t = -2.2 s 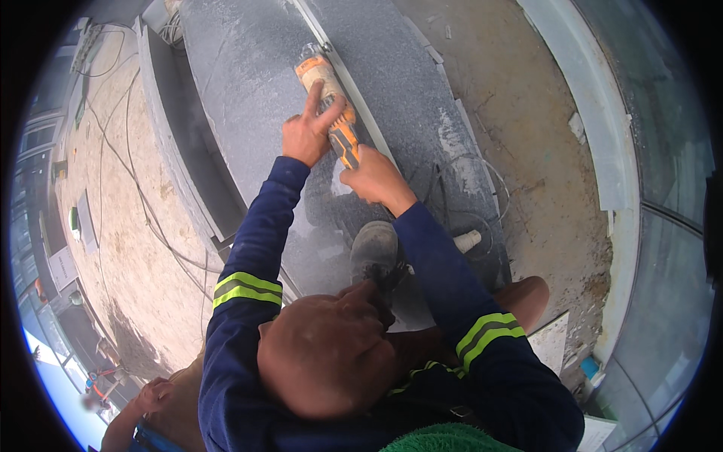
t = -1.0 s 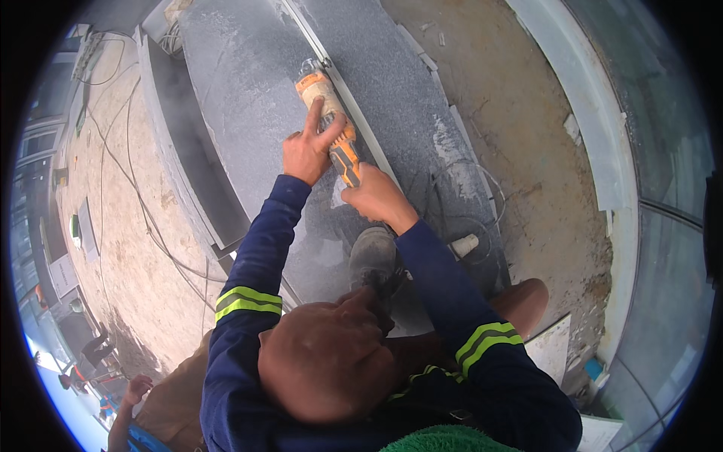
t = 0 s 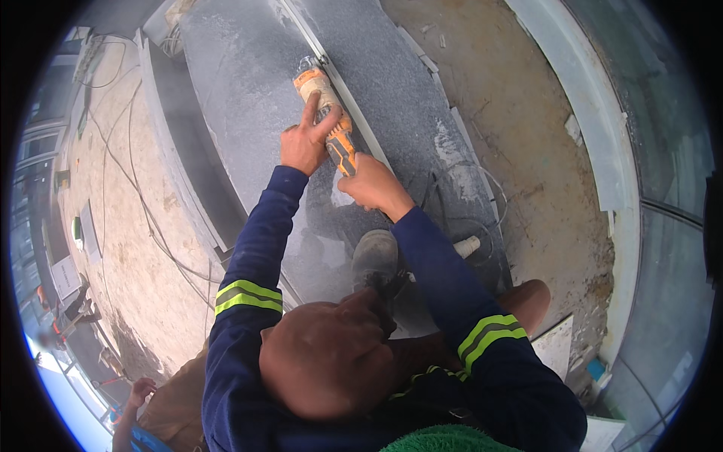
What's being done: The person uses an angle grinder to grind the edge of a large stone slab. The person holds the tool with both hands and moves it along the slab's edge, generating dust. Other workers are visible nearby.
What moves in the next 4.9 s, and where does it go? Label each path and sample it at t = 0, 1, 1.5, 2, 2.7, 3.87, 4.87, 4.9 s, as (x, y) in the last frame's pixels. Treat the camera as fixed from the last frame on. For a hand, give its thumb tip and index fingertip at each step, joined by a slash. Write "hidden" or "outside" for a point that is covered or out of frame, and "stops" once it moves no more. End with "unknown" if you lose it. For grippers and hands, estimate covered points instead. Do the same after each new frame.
orange angle grinder: (329, 113) (327, 105) (330, 114) (332, 117) (331, 115) (310, 79) (383, 179) (399, 191)
left hand: (331, 134)/(338, 109) (328, 125)/(337, 101) (333, 133)/(341, 109) (334, 138)/(341, 114) (333, 137)/(341, 112) (311, 100)/(317, 72) (379, 204)/(396, 183) (394, 228)/(412, 207)
right hand: (344, 183)/(353, 174) (342, 171)/(350, 165) (345, 183)/(353, 175) (346, 191)/(355, 181) (346, 188)/(354, 179) (320, 141)/(331, 134) (406, 263)/(416, 241) (420, 284)/(430, 261)

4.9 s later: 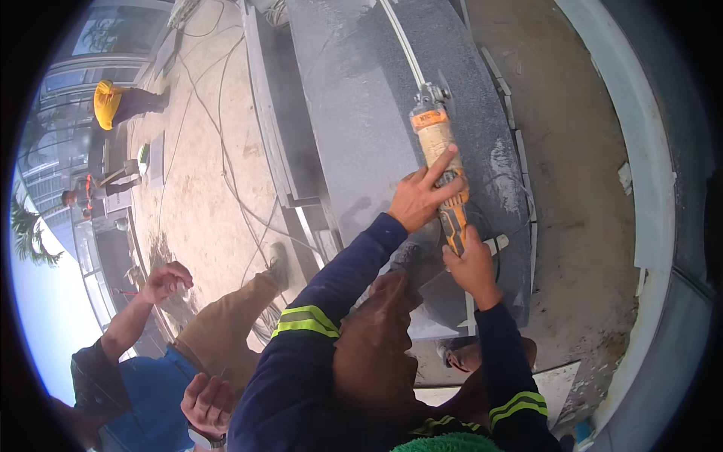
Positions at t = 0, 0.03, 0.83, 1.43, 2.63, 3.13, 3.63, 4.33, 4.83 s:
orange angle grinder: (443, 165) (453, 178) (563, 343) (290, 437) (586, 413) (511, 283) (489, 200) (418, 122) (427, 118)
left hand: (436, 184)/(452, 169) (443, 206)/(459, 191) outside/(400, 438) outside (410, 446)/(406, 425) (459, 296)/(467, 257) (475, 224)/(490, 203) (429, 135)/(423, 109) (426, 134)/(407, 105)
right hand: (445, 238)/(458, 223) (451, 259)/(464, 243) (549, 416)/(565, 399) outside outside (490, 364)/(506, 350) (490, 276)/(501, 261) (427, 186)/(440, 170) (427, 181)/(437, 169)

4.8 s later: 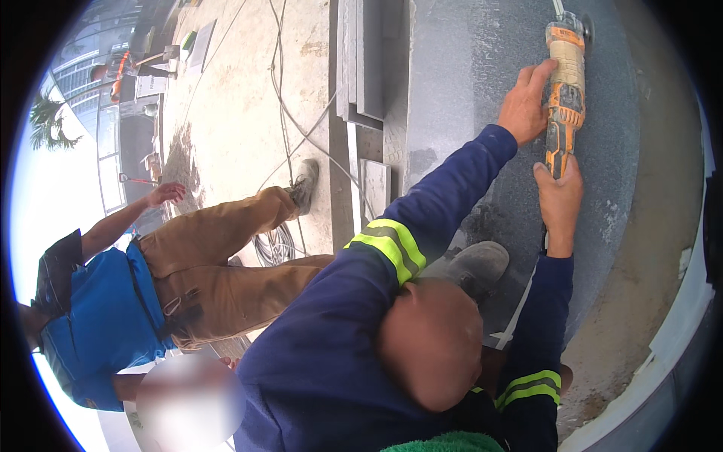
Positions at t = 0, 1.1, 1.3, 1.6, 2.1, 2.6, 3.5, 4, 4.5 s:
orange angle grinder: (566, 93) (542, 107) (545, 85) (555, 65) (552, 62) (552, 64) (549, 69) stops
left hand: (552, 110)/(547, 65) (547, 89)/(559, 99) (548, 64)/(555, 74) (559, 47)/(554, 53) (553, 42)/(549, 54) (548, 43)/(545, 52) (545, 46)/(542, 47) (550, 52)/(540, 49) (545, 81)/(564, 61)
right hand: (538, 165)/(550, 157) (524, 203)/(543, 191) (523, 177)/(542, 166) (535, 146)/(550, 136) (536, 135)/(548, 129) (534, 135)/(547, 129) (532, 135)/(546, 130) (533, 137)/(545, 131) (529, 121)/(545, 128)

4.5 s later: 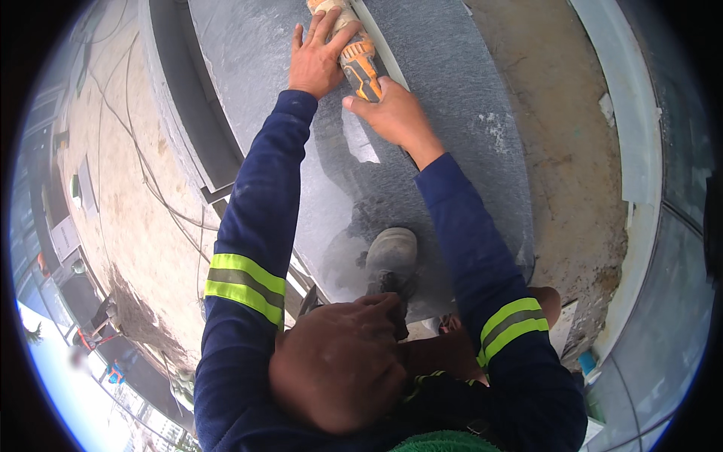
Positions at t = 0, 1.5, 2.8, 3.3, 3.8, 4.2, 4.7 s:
orange angle grinder: (349, 36) (353, 46) (375, 82) (367, 42) (341, 30) (342, 38) (345, 35)
left hand: (351, 49)/(355, 17) (349, 61)/(367, 36) unknown
right hand: (347, 100)/(374, 92) (363, 91)/(376, 113) (369, 91)/(374, 116) (371, 82)/(376, 106) (351, 78)/(358, 104) (360, 84)/(365, 111) (361, 79)/(368, 109)

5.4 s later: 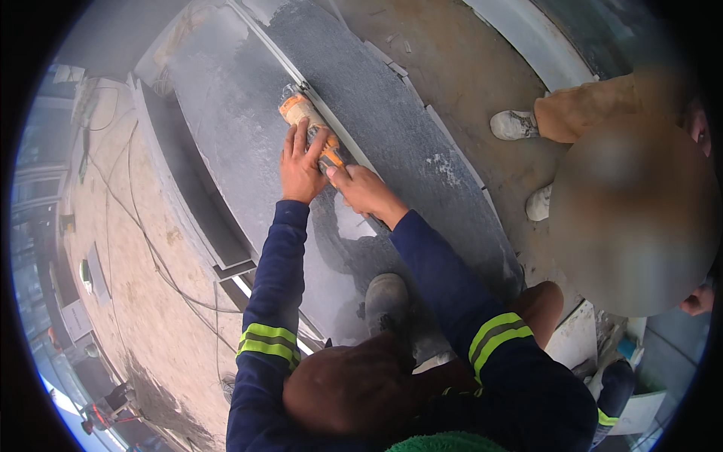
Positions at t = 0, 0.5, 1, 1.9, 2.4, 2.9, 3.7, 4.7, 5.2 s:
right hand: (330, 167)/(341, 189) (324, 162)/(336, 184) (331, 174)/(343, 195) (323, 161)/(336, 186) (331, 178)/(344, 200) (333, 175)/(344, 198) (334, 177)/(347, 201) (335, 179)/(348, 204) (331, 172)/(344, 196)

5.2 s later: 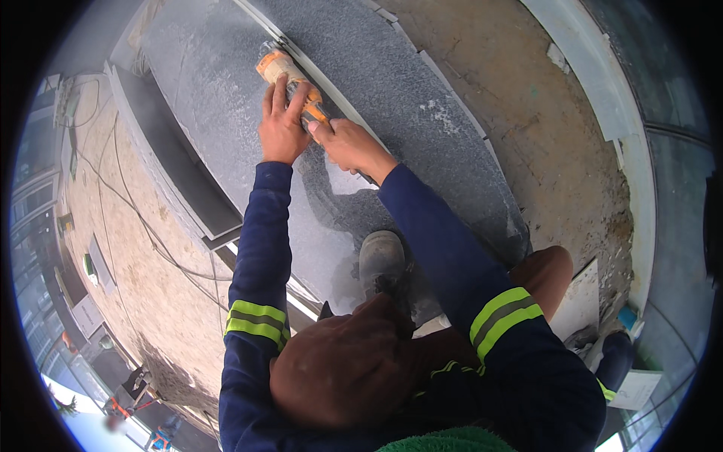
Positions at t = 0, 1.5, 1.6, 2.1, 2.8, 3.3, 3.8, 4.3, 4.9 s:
orange angle grinder: (294, 85) (298, 95) (297, 94) (302, 98) (299, 93) (303, 96) (299, 89) (297, 89) (305, 101)
left hand: (311, 117)/(311, 84) (316, 127)/(315, 92) (320, 130)/(317, 95) (321, 132)/(321, 100) (316, 126)/(316, 94) (320, 132)/(320, 99) (314, 122)/(315, 90) (313, 121)/(313, 89) (321, 135)/(322, 102)
right hand: (311, 124)/(328, 149) (318, 132)/(332, 157) (322, 136)/(335, 161) (325, 142)/(340, 164) (318, 136)/(335, 160) (324, 140)/(339, 163) (316, 131)/(333, 158) (313, 129)/(332, 157) (326, 145)/(341, 168)

